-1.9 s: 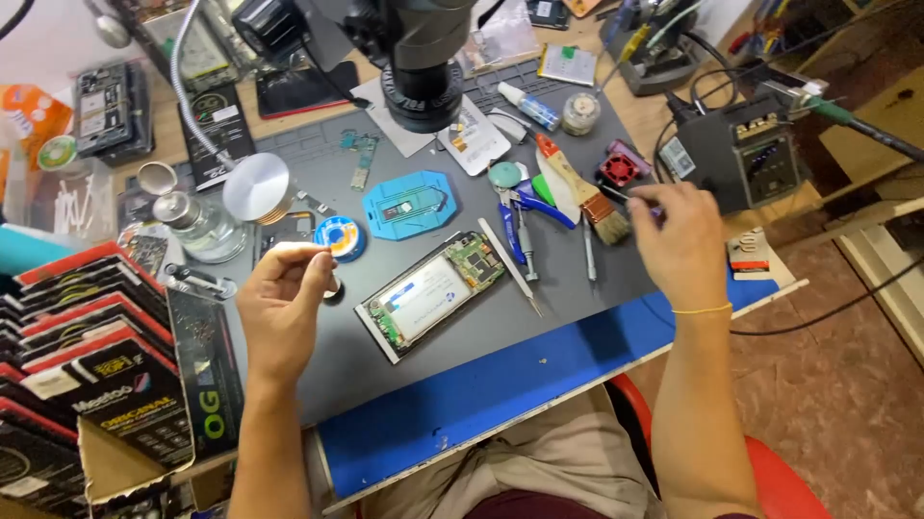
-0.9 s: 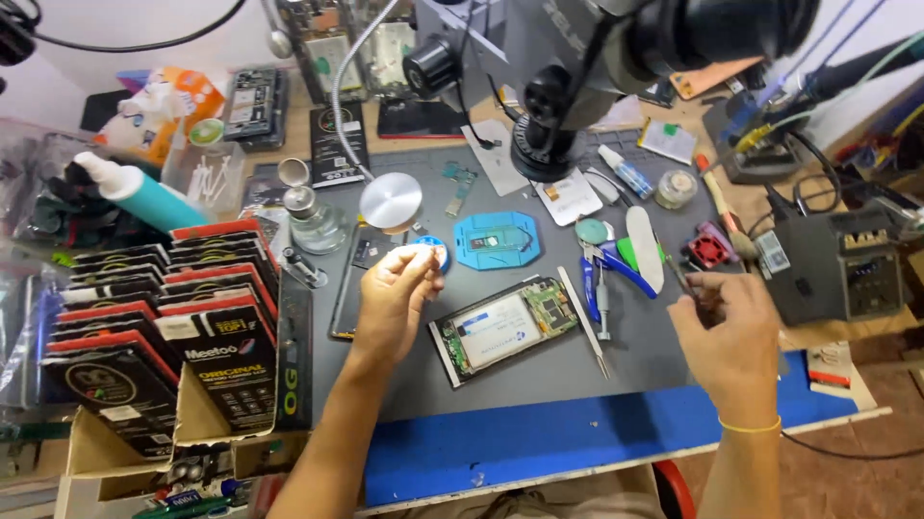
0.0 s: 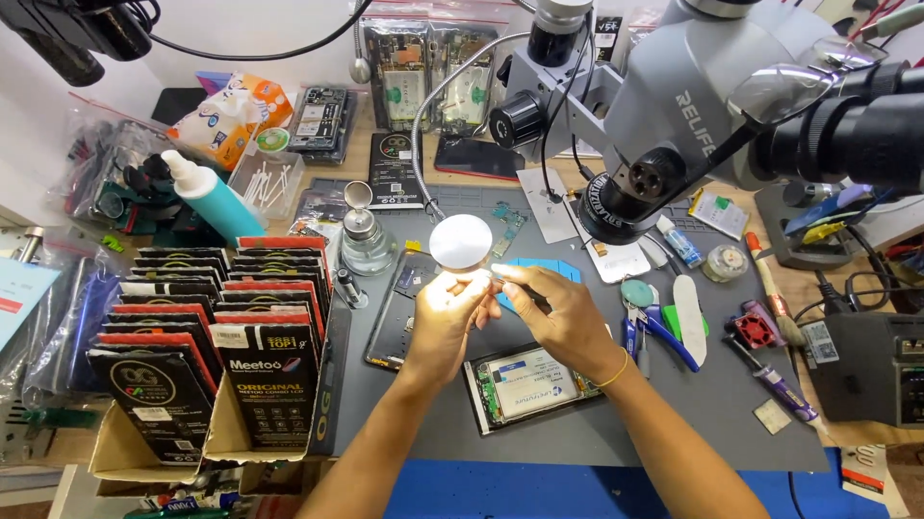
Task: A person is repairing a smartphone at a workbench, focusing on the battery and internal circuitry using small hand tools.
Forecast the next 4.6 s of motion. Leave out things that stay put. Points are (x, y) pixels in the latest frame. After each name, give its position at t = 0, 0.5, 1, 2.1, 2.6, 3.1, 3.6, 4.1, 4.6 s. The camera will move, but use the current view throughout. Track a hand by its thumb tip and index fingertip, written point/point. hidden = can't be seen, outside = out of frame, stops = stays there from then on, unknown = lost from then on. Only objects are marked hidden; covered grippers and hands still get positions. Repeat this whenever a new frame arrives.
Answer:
slim metal precision knife: (531, 294) (528, 299) (526, 301) (528, 302) (529, 302) (534, 302) (575, 299) (541, 307) (593, 287)
short piece of thin wire: (489, 275) (490, 279) (488, 281) (489, 281) (505, 296) (515, 301) stops
left hand: (494, 277)/(493, 272) (495, 284)/(500, 285) (493, 283)/(499, 283) (491, 288)/(498, 291) (503, 302)/(507, 305) (509, 309)/(519, 307) (504, 304)/(511, 304) (509, 307)/(516, 303) (500, 300)/(509, 313)
right hand: (507, 282)/(494, 274) (508, 289)/(496, 279) (502, 290)/(492, 280) (502, 294)/(494, 284) (517, 297)/(514, 291) (526, 302)/(521, 300) (552, 288)/(554, 299) (522, 307)/(523, 302) (578, 275)/(581, 276)

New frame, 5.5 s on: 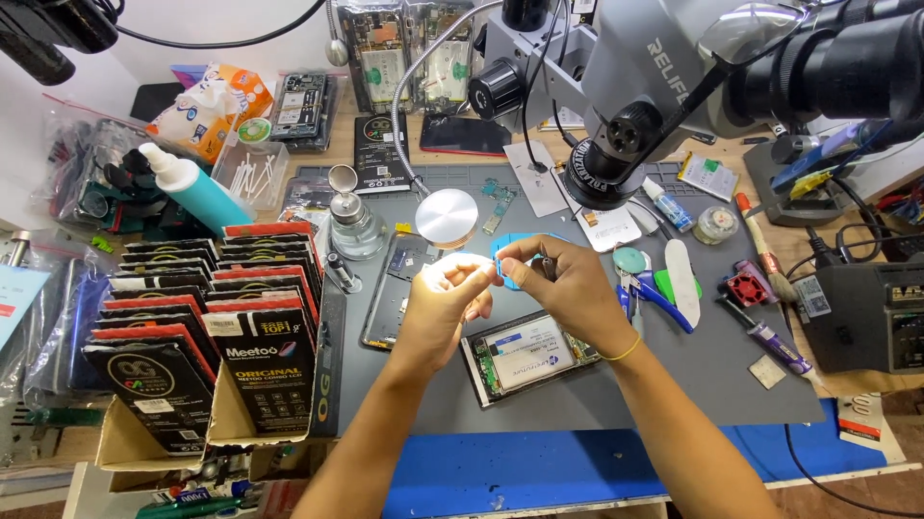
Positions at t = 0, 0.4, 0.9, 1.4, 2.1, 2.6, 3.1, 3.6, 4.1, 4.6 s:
slim metal precision knife: (546, 265) (546, 266) (547, 267) (548, 267) (558, 264) (553, 270) (549, 276) (549, 278) (528, 286) (531, 289)
short piece of thin wire: (497, 265) (498, 263) (498, 262) (501, 267) (504, 264) (500, 268) (498, 268) (499, 267) (483, 278) (478, 285)
left hand: (494, 268)/(496, 266) (498, 268)/(503, 265) (494, 269)/(501, 264) (504, 271)/(493, 261) (492, 265)/(500, 251) (497, 266)/(502, 265) (494, 267)/(498, 267) (493, 269)/(502, 267) (476, 281)/(482, 277) (473, 292)/(475, 280)
right hand: (507, 264)/(502, 260) (509, 263)/(507, 261) (509, 263)/(504, 261) (508, 263)/(502, 265) (514, 268)/(520, 247) (507, 276)/(517, 251) (501, 274)/(510, 255) (501, 276)/(511, 259) (484, 285)/(492, 272) (485, 290)/(490, 277)

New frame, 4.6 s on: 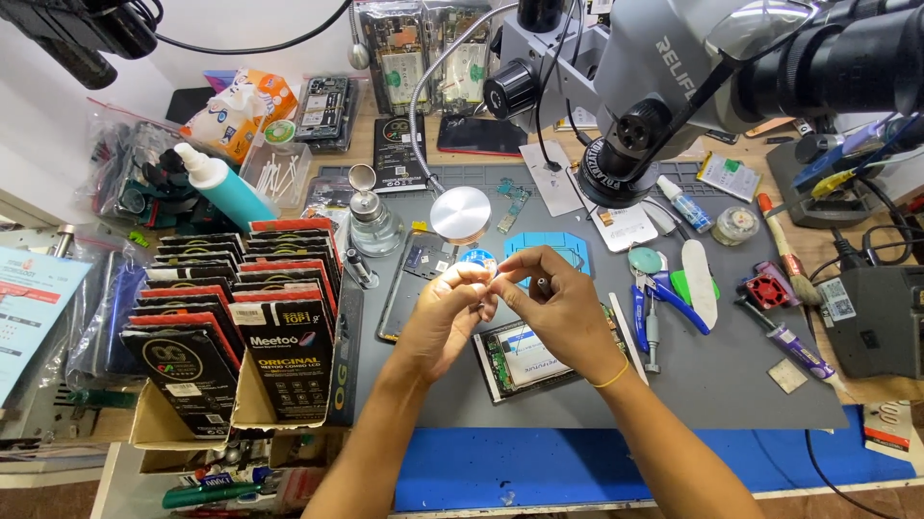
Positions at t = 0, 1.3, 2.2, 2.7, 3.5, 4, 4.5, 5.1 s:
slim metal precision knife: (543, 285) (528, 274) (532, 267) (536, 281) (545, 285) (529, 292) (538, 290) (545, 290)
short piece of thin wire: (491, 281) (486, 261) (489, 261) (489, 266) (499, 272) (488, 277) (493, 278) (498, 278)
left hand: (486, 288)/(488, 276) (480, 259)/(485, 257) (488, 270)/(486, 260) (483, 262)/(489, 267) (492, 273)/(500, 268) (489, 270)/(490, 262) (471, 260)/(475, 260) (492, 270)/(500, 268)
right hand: (497, 286)/(502, 273) (494, 264)/(494, 261) (497, 261)/(500, 270) (499, 277)/(499, 274) (502, 280)/(503, 272) (489, 287)/(493, 282) (498, 286)/(501, 283) (502, 287)/(508, 284)

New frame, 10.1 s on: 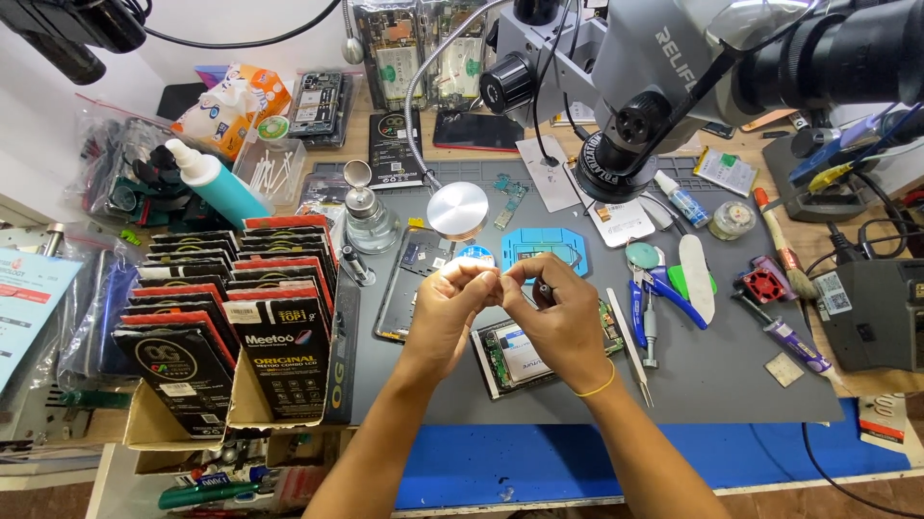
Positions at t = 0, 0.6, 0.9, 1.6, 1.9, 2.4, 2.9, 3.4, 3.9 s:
slim metal precision knife: (543, 291) (542, 297) (552, 300) (563, 297) (568, 292) (570, 290) (563, 290) stops
short piece of thin wire: (500, 275) (500, 278) (507, 279) (516, 276) (510, 273) (518, 273) (514, 271) stops
left hand: (492, 276)/(497, 273) (494, 278)/(494, 272) (502, 275)/(503, 269) (510, 276)/(515, 269) (504, 273)/(508, 257) (512, 272)/(514, 261) (506, 270)/(512, 264) (507, 275)/(512, 268) (498, 274)/(507, 266)
right hand: (507, 280)/(508, 281) (506, 282)/(508, 282) (516, 284)/(516, 283) (523, 280)/(523, 285) (521, 276)/(525, 280) stops

